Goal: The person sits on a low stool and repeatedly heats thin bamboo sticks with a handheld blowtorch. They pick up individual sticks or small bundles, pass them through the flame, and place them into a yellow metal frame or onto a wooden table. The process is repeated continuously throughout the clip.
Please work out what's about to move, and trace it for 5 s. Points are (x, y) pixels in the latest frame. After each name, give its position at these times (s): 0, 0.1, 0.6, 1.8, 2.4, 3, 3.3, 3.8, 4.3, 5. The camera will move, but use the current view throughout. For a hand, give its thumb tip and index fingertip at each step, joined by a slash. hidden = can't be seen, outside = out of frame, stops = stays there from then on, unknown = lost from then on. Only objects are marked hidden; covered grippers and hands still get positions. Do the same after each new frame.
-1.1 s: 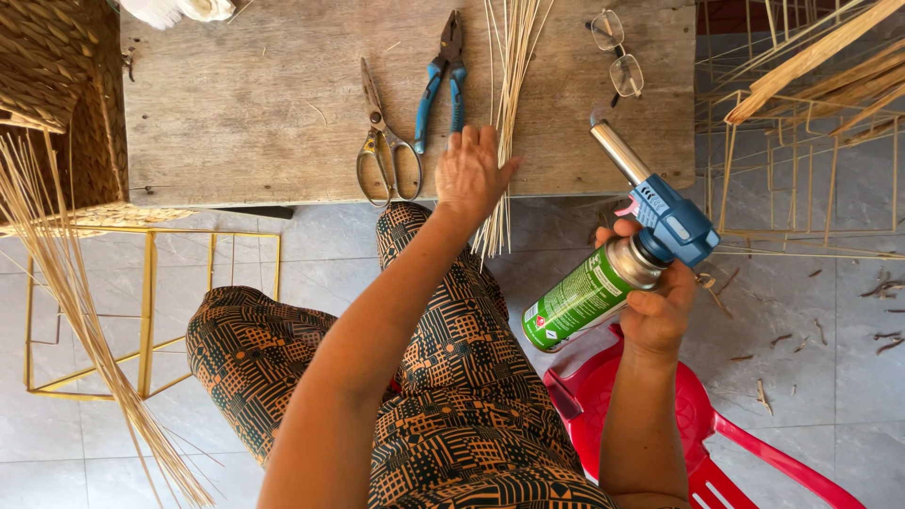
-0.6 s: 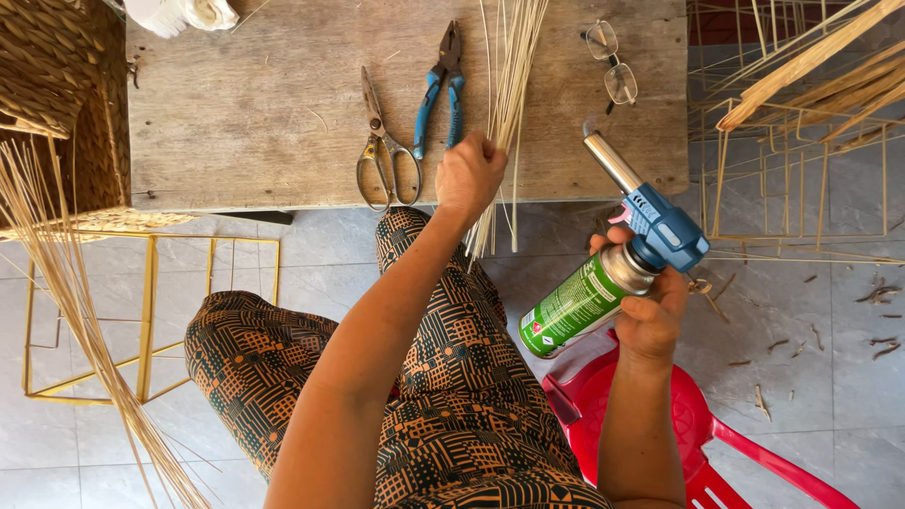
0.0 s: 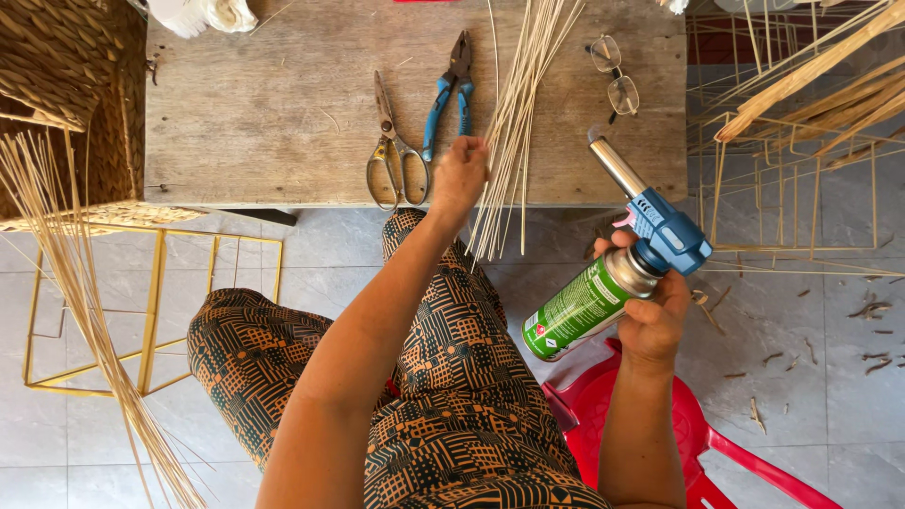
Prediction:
blue blowtorch with green gas canister: (629, 269) (628, 269) (600, 281) (342, 374) (362, 349) (385, 330) (397, 303) (376, 323) (365, 340) (348, 369)
small bunch of thin bamboo sticks: (520, 78) (527, 74) (412, 138) (187, 284) (196, 277) (215, 286) (221, 286) (239, 286) (252, 285) (258, 287)
left hand: (484, 145)/(487, 149) (476, 148)/(479, 156) (364, 240)/(373, 234) (183, 431)/(206, 409) (187, 436)/(203, 416) (199, 438)/(215, 419) (202, 438)/(216, 419) (213, 434)/(224, 415) (218, 434)/(227, 413) (227, 432)/(235, 414)
right hand: (633, 303)/(636, 228) (631, 304)/(634, 227) (604, 319)/(604, 242) (367, 415)/(323, 330) (384, 391)/(342, 304) (404, 368)/(365, 281) (413, 345)/(382, 251) (394, 365)/(353, 276) (389, 374)/(339, 298) (374, 398)/(321, 330)

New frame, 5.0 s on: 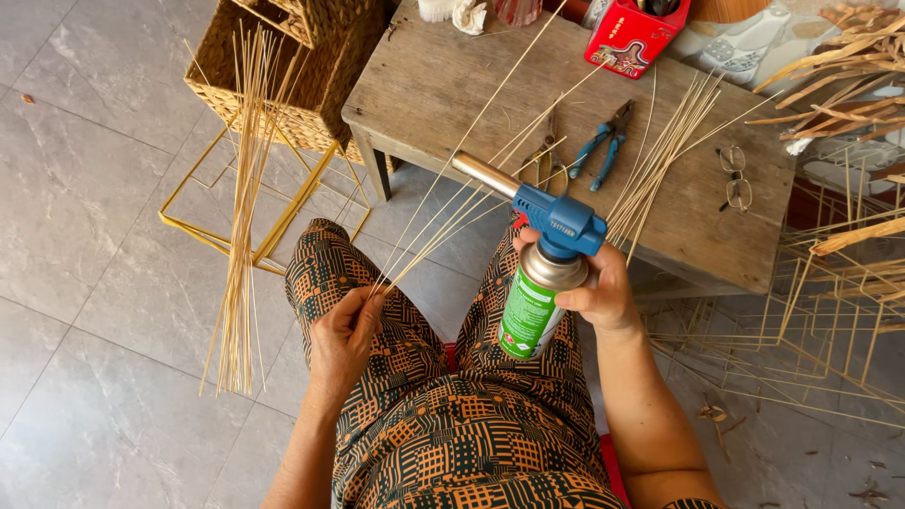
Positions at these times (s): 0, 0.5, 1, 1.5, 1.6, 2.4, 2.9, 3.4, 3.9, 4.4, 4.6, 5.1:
blue blowtorch with green gas canister: (553, 264) (580, 226) (534, 269) (540, 269) (554, 246) (584, 209) (580, 217) (544, 254) (535, 273) (548, 245) (521, 280) (552, 246)
small bunch of thin bamboo sticks: (464, 194) (456, 179) (442, 175) (435, 178) (432, 179) (448, 180) (448, 180) (444, 171) (429, 154) (431, 150) (435, 151) (413, 151)
left hand: (379, 298)/(385, 289) (373, 293)/(380, 285) (366, 282)/(376, 277) (359, 283)/(367, 276) (357, 285)/(367, 279) (360, 298)/(373, 290) (361, 297)/(373, 289) (362, 281)/(376, 276) (368, 260)/(383, 258) (370, 260)/(386, 259) (374, 258)/(390, 257) (371, 253)/(396, 258)
right hand: (564, 296)/(546, 226) (582, 263)/(573, 182) (541, 298)/(519, 232) (549, 296)/(530, 231) (561, 276)/(547, 208) (588, 235)/(582, 171) (590, 242)/(576, 181) (556, 284)/(536, 219) (547, 304)/(521, 239) (553, 278)/(537, 212) (534, 308)/(510, 247) (558, 274)/(545, 213)

